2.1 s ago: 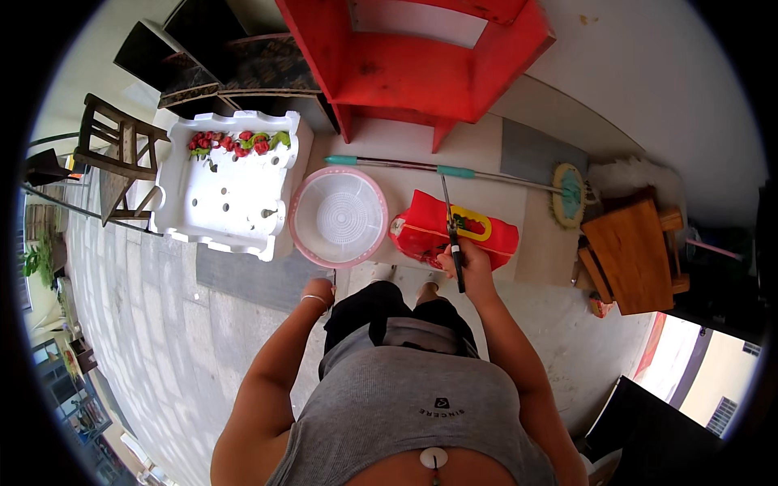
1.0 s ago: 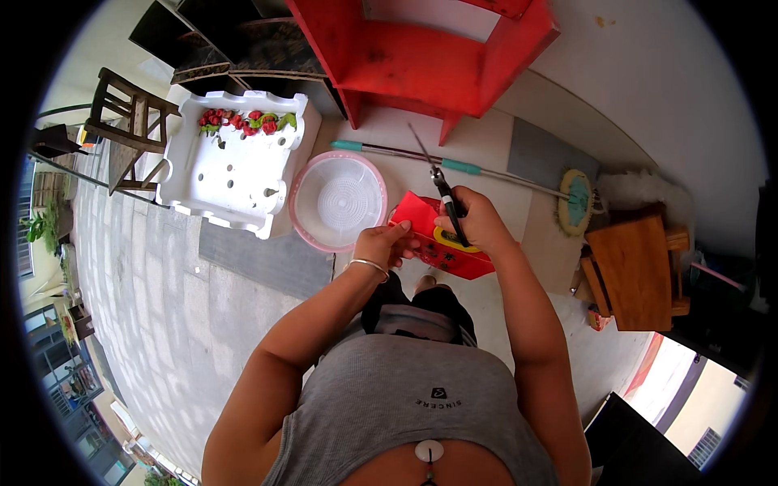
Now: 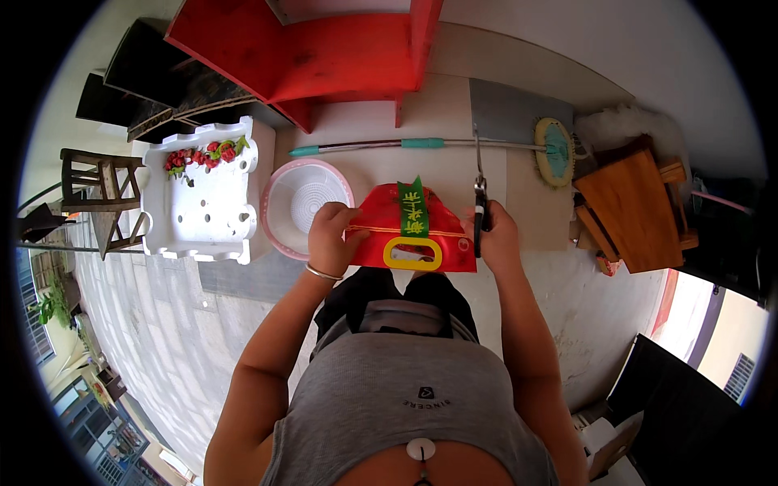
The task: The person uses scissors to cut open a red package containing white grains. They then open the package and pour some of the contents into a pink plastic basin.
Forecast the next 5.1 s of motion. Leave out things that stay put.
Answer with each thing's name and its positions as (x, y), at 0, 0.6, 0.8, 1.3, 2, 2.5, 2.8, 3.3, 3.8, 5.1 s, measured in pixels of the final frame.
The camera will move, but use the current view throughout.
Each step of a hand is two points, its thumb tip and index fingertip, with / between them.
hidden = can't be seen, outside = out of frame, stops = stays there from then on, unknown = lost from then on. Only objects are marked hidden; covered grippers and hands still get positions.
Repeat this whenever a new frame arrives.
red rice bag with yellow handle: (411, 227) (412, 228) (412, 230) (425, 238) (435, 238) (426, 240) (429, 243) (437, 232) (437, 232) (414, 237)
black-handled scissors: (480, 192) (433, 266) (419, 285) (505, 281) (505, 259) (496, 250) (495, 251) (523, 227) (502, 215) (506, 213)
left hand: (365, 231)/(358, 214) (365, 224)/(366, 220) (359, 216)/(361, 214) (462, 235)/(466, 223) (470, 229)/(469, 228) (469, 233)/(468, 233) (470, 233)/(472, 235) (491, 184)/(491, 183) (497, 186)/(496, 186) (438, 262)/(438, 249)
right hand: (461, 220)/(471, 215) (425, 284)/(432, 264) (420, 305)/(427, 288) (477, 303)/(488, 300) (499, 285)/(514, 268) (493, 272)/(503, 255) (500, 269)/(508, 260) (509, 246)/(520, 250) (489, 224)/(497, 233) (473, 280)/(468, 268)

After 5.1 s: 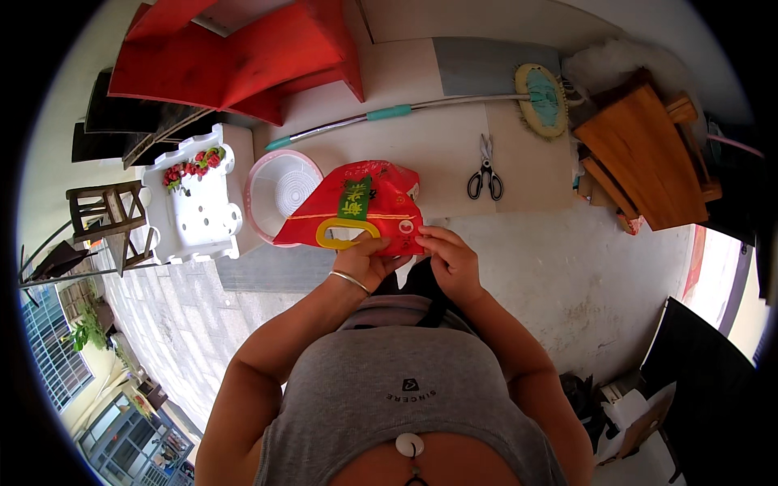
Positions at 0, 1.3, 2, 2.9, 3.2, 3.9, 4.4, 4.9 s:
red rice bag with yellow handle: (360, 210) (363, 208) (365, 194) (368, 201) (352, 201) (350, 209) (345, 210) (342, 212)
left hand: (388, 234)/(393, 219) (389, 189)/(381, 177) (399, 164)/(389, 153) (396, 179)/(389, 171) (401, 267)/(396, 253) (383, 238)/(392, 212) (386, 239)/(395, 216) (389, 238)/(395, 223)
right hand: (432, 249)/(422, 237) (421, 209)/(421, 201) (382, 269)/(388, 269) (424, 248)/(425, 252) (462, 230)/(452, 230) (423, 214)/(418, 208) (411, 209)/(412, 206) (399, 194)/(402, 192)

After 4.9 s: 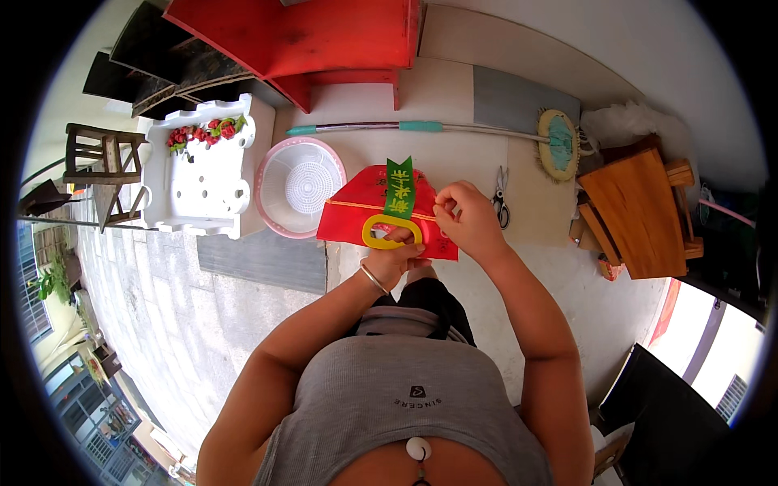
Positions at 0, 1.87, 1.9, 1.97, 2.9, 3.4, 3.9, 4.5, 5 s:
red rice bag with yellow handle: (389, 213) (353, 223) (351, 223) (353, 222) (350, 214) (363, 209) (358, 210) (365, 205) (392, 213)
left hand: (416, 247)/(424, 233) (341, 230)/(337, 221) (340, 228)/(336, 220) (338, 225)/(332, 218) (334, 220)/(330, 223) (331, 208)/(330, 206) (342, 198)/(341, 202) (327, 221)/(326, 193) (335, 243)/(328, 234)
right hand: (442, 207)/(446, 206) (357, 185)/(355, 182) (354, 191)/(351, 186) (348, 201)/(347, 196) (354, 166)/(356, 169) (360, 183)/(362, 189) (356, 184)/(355, 189) (401, 135)/(394, 133) (493, 218)/(504, 210)

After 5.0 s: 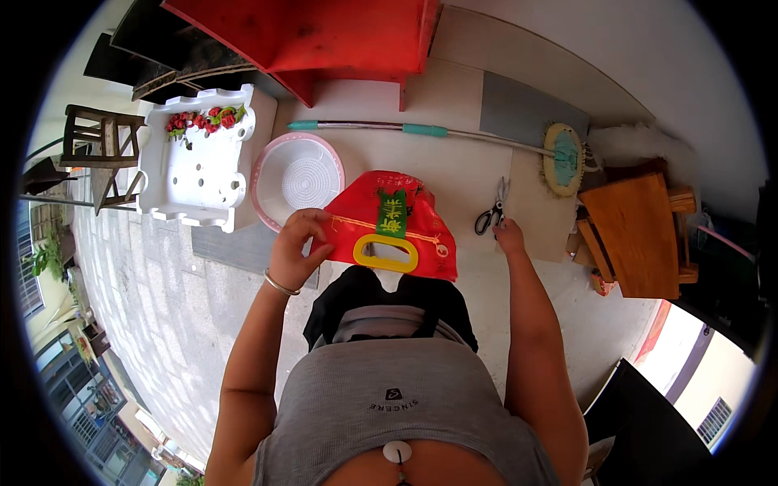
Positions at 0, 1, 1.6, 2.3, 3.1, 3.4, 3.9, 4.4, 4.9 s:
black-handled scissors: (496, 208) (496, 208) (501, 215) (465, 245) (460, 246) (460, 250) (450, 244) stops
left hand: (329, 250)/(322, 242) (415, 278)/(417, 262) (412, 261)/(408, 256) (408, 251)/(405, 234) (398, 250)/(404, 232) (387, 251)/(384, 237) (389, 248)/(389, 240) stops
right hand: (491, 228)/(502, 220) (486, 226)/(490, 230) (504, 229)/(491, 225) (471, 274)/(487, 239) (470, 270)/(494, 247) (471, 273)/(494, 250) (458, 275)/(482, 240) stops

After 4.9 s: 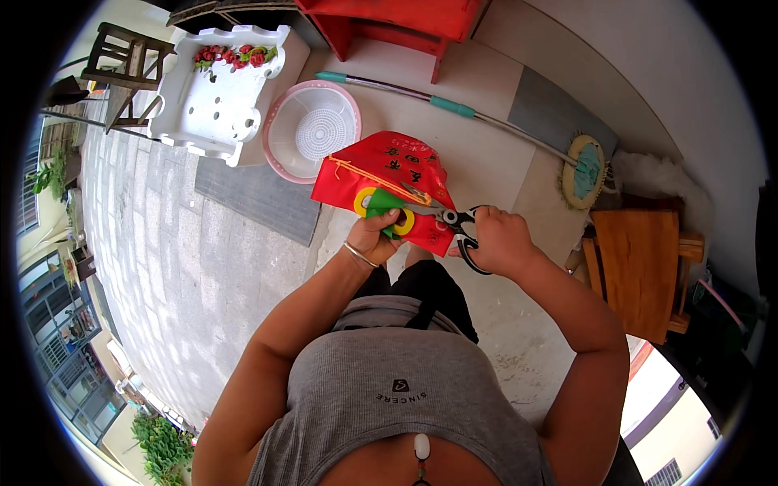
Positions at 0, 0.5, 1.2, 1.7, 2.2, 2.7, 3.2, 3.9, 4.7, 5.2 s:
left hand: (395, 210)/(397, 200) (392, 209)/(398, 199) (372, 204)/(391, 194) (389, 201)/(385, 203) (378, 234)/(382, 211) (380, 234)/(390, 209) (378, 238)/(391, 212) (385, 230)/(396, 210) (385, 235)/(397, 206) (385, 237)/(397, 206)
right hand: (455, 254)/(485, 225) (456, 256)/(490, 229) (470, 250)/(490, 232) (472, 249)/(489, 232) (467, 254)/(488, 239) (467, 255)/(496, 236) (458, 259)/(483, 231) (451, 259)/(480, 232) (445, 263)/(482, 231) (446, 263)/(483, 236)

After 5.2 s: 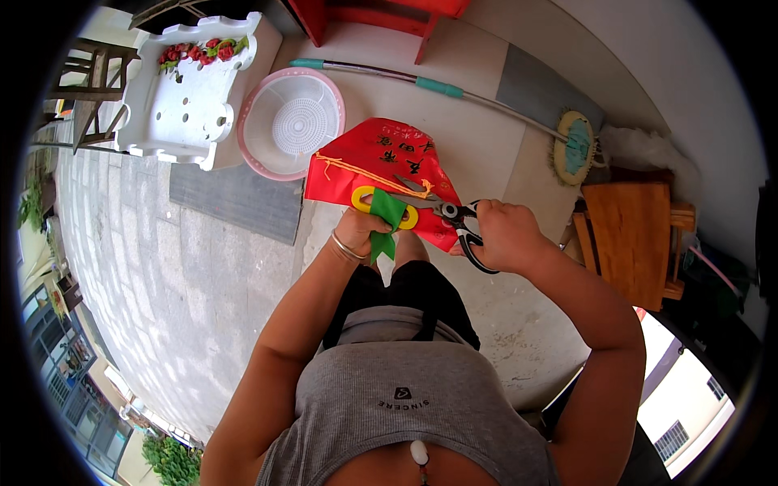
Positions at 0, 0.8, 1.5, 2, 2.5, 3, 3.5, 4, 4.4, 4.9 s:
red rice bag with yellow handle: (383, 176) (383, 177) (382, 177) (382, 175) (381, 177) (381, 177) (383, 181) (415, 165) (399, 166) (399, 165)
black-handled scissors: (450, 211) (463, 194) (477, 175) (443, 171) (453, 174) (463, 176) (525, 170) (562, 184) stops
left hand: (385, 232)/(394, 196) (382, 227)/(391, 193) (392, 213)/(394, 188) (392, 215)/(392, 191) (388, 216)/(390, 191) (387, 216)/(386, 190) (386, 217)/(388, 199) (407, 204)/(415, 161) (421, 209)/(419, 211) (427, 224)/(426, 231)
right hand: (456, 254)/(490, 222) (471, 241)/(489, 219) (446, 250)/(480, 215) (449, 250)/(485, 214) (450, 245)/(481, 216) (456, 244)/(484, 222) (494, 193)/(500, 206) (477, 175)/(478, 165) (448, 190)/(448, 180) (450, 184)/(453, 175)

